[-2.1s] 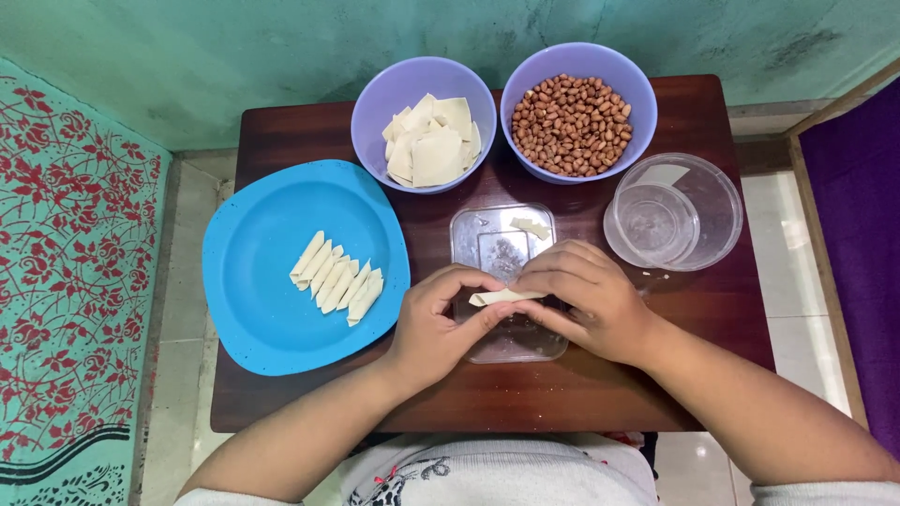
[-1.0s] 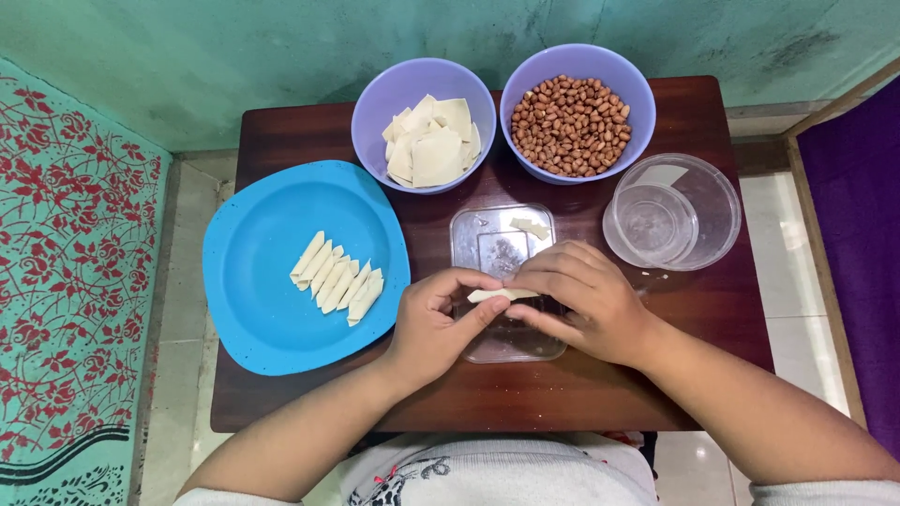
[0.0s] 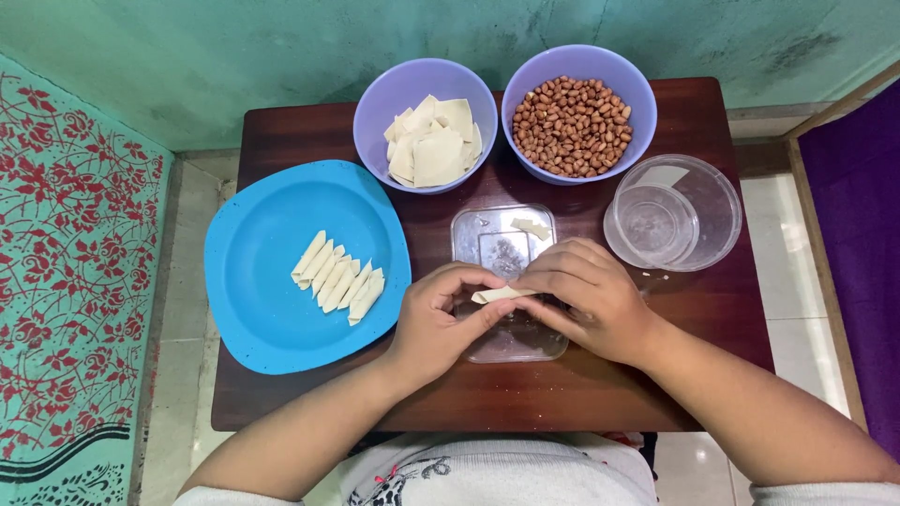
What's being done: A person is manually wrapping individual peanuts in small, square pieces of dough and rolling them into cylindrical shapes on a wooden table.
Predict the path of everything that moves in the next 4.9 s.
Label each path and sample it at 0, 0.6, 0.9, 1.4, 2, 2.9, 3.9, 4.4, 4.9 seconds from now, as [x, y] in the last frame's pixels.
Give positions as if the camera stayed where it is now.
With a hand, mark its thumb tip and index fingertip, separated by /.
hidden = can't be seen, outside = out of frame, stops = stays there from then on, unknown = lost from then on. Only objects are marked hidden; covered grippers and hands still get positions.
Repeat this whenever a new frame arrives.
rolled dough cylinder: [503, 294] [502, 298] [499, 299] [486, 305] [317, 292] [280, 251] hidden hidden hidden
left hand: [511, 306]/[501, 284] [504, 308]/[495, 292] [507, 311]/[495, 290] [483, 312]/[490, 293] [332, 297]/[326, 279] [270, 253]/[272, 250] [414, 150]/[417, 146] [423, 168]/[421, 141] [418, 149]/[421, 141]
right hand: [518, 294]/[516, 282] [515, 298]/[513, 284] [509, 299]/[509, 285] [500, 305]/[491, 290] [349, 281]/[338, 273] [302, 232]/[298, 236] [454, 122]/[457, 128] [465, 141]/[460, 133] [465, 148]/[458, 141]

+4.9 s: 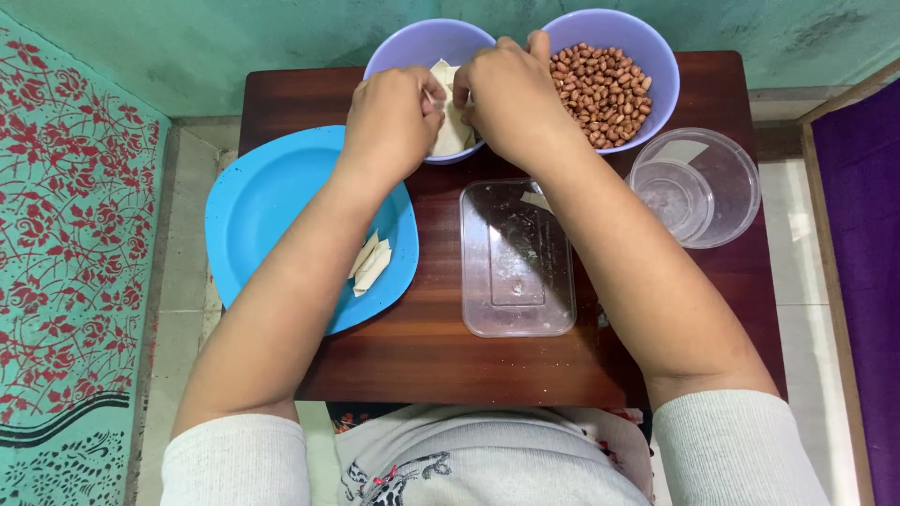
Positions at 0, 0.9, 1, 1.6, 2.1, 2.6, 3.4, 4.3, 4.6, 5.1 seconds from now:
square dough wrapper: [453, 128] [489, 146] [509, 222] [517, 272] [514, 279] [516, 273] [521, 274] [517, 261] [529, 276] [529, 267]
left hand: [431, 112]/[434, 104] [474, 153]/[477, 123] [489, 227]/[498, 180] [499, 279]/[510, 246] [496, 287]/[504, 262] [497, 284]/[503, 268] [500, 285]/[504, 274] [524, 301]/[501, 209] [510, 279]/[500, 209] [502, 271]/[507, 238]
right hand: [478, 114]/[470, 107] [503, 147]/[498, 139] [529, 212]/[514, 207] [534, 268]/[522, 252] [536, 276]/[527, 266] [537, 279]/[535, 269] [553, 269]/[557, 258] [529, 287]/[527, 286] [548, 247]/[543, 209] [539, 268]/[529, 212]

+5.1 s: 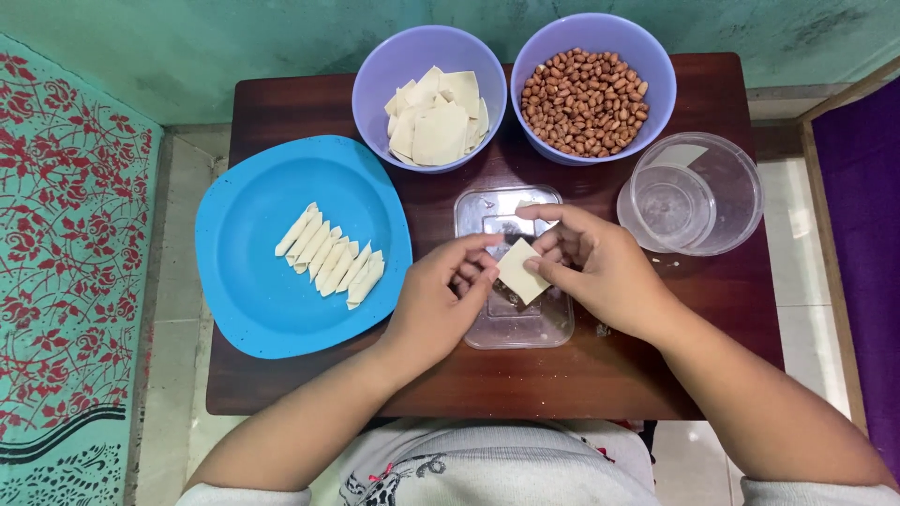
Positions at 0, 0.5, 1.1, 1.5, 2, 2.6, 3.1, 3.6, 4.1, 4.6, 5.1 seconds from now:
square dough wrapper: [522, 271] [513, 262] stops
left hand: [495, 274]/[499, 240] [490, 269]/[500, 249] [495, 280]/[504, 262] [500, 286]/[506, 274] [501, 283]/[505, 272] [501, 286]/[507, 275] [501, 286]/[507, 276] [501, 284]/[507, 278] [504, 286]/[508, 281] [506, 285]/[507, 273] [498, 277]/[494, 258]
right hand: [532, 271]/[522, 213] [529, 261]/[511, 225] [533, 268]/[516, 246] [532, 291]/[521, 268] [530, 288]/[521, 263] [531, 285]/[522, 266] [532, 284]/[521, 265] [530, 282]/[525, 263] [532, 278]/[523, 263] [526, 281]/[523, 268] [536, 265]/[531, 248]

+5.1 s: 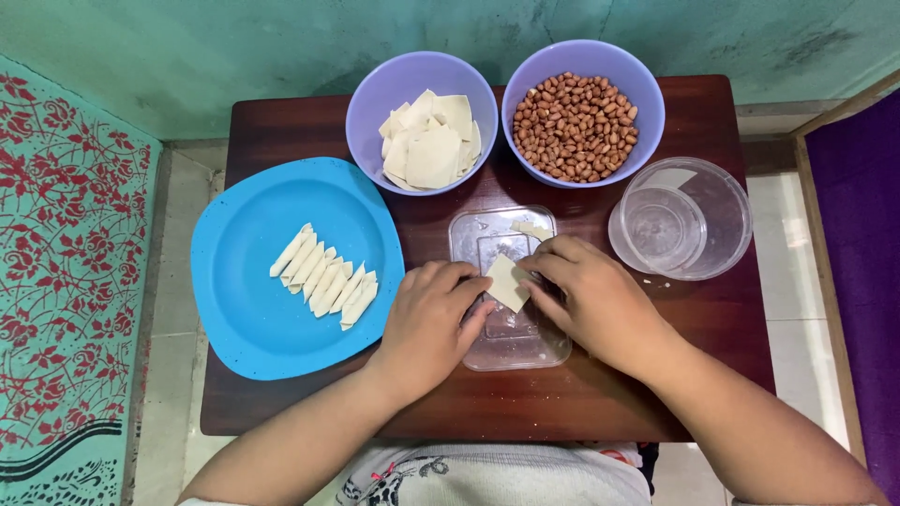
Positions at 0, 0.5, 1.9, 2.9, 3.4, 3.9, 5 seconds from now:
left hand: [492, 303]/[488, 284] [495, 307]/[493, 276] [505, 315]/[506, 294] [523, 323]/[526, 299] [541, 109]/[535, 109] [545, 94]/[545, 105] [517, 311]/[508, 304]
right hand: [530, 292]/[525, 274] [525, 295]/[522, 277] [524, 304]/[537, 299] [551, 293]/[553, 278] [594, 114]/[576, 107] [590, 123]/[583, 121] [525, 326]/[524, 307]

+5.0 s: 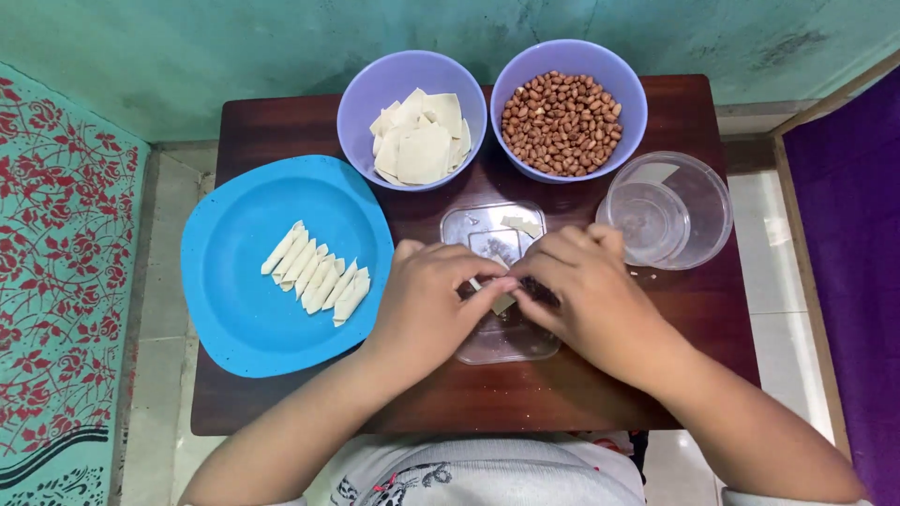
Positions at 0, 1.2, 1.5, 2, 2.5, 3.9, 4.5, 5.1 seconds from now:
square dough wrapper: [496, 291] [496, 291] [496, 291] [494, 281] [493, 275] stops
reddish-brown peanut: [512, 282] [499, 295] [499, 297] [499, 298] hidden hidden hidden hidden
left hand: [509, 284]/[501, 279] [483, 299]/[484, 297] [485, 301]/[485, 301] [482, 303]/[482, 298] [486, 305]/[493, 303] [490, 304]/[490, 299] [490, 305]/[494, 296] [493, 293]/[489, 293]
right hand: [518, 300]/[515, 282] [509, 312]/[505, 303] [506, 310]/[508, 303] [516, 311]/[515, 295] [506, 311]/[518, 305] [505, 308]/[516, 299] [512, 301]/[519, 295] [511, 296]/[511, 286]

